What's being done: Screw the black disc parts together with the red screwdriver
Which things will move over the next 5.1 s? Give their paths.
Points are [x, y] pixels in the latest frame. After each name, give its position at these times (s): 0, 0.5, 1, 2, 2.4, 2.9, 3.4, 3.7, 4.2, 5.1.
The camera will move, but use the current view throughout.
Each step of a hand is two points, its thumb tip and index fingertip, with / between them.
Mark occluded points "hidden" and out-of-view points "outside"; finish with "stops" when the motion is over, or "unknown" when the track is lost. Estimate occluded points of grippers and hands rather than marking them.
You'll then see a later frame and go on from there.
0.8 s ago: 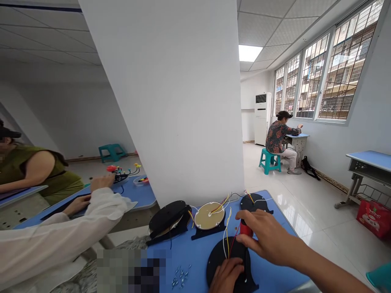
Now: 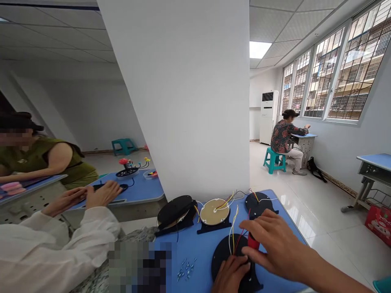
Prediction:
red-handled screwdriver: [253, 243] [251, 244] [250, 248] [249, 246] [250, 247] [248, 250] [250, 248] [248, 252] [251, 249] [252, 248]
right hand: [245, 249]/[239, 231] [245, 250]/[234, 230] [239, 256]/[237, 234] [242, 254]/[234, 230] [244, 252]/[232, 232] [244, 252]/[234, 230] [241, 251]/[238, 236] [243, 256]/[232, 235] [249, 251]/[238, 236] [249, 250]/[240, 232]

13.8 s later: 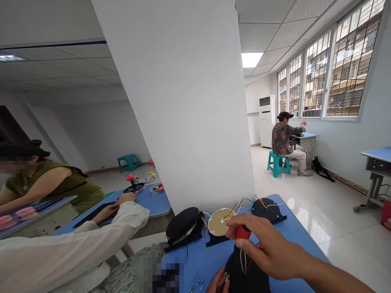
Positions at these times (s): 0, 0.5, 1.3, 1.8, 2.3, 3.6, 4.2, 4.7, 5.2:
red-handled screwdriver: [242, 236] [240, 241] [234, 215] [232, 220] [231, 219] [230, 217] [225, 221] [231, 223] [229, 219]
right hand: [238, 243]/[223, 231] [236, 249]/[220, 238] [226, 216]/[223, 205] [224, 223]/[218, 213] [223, 221]/[219, 211] [220, 216]/[225, 208] [223, 226]/[215, 212] [222, 221]/[221, 211] [225, 216]/[223, 211]

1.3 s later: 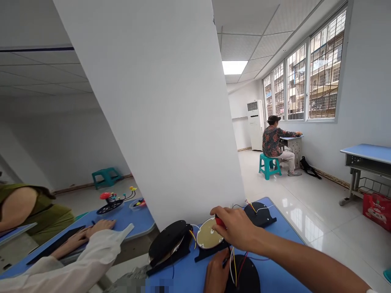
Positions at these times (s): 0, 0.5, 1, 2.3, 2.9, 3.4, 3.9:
red-handled screwdriver: [221, 224] [219, 230] [218, 228] [218, 227] [212, 232] [219, 233] [217, 229]
left hand: [230, 256]/[234, 250] [234, 254]/[234, 253] [230, 261]/[234, 255] stops
right hand: [213, 226]/[210, 215] [211, 234]/[205, 224] [210, 232]/[206, 221] [207, 226]/[212, 218] [209, 237]/[202, 223] [209, 232]/[208, 221] [213, 226]/[211, 221]

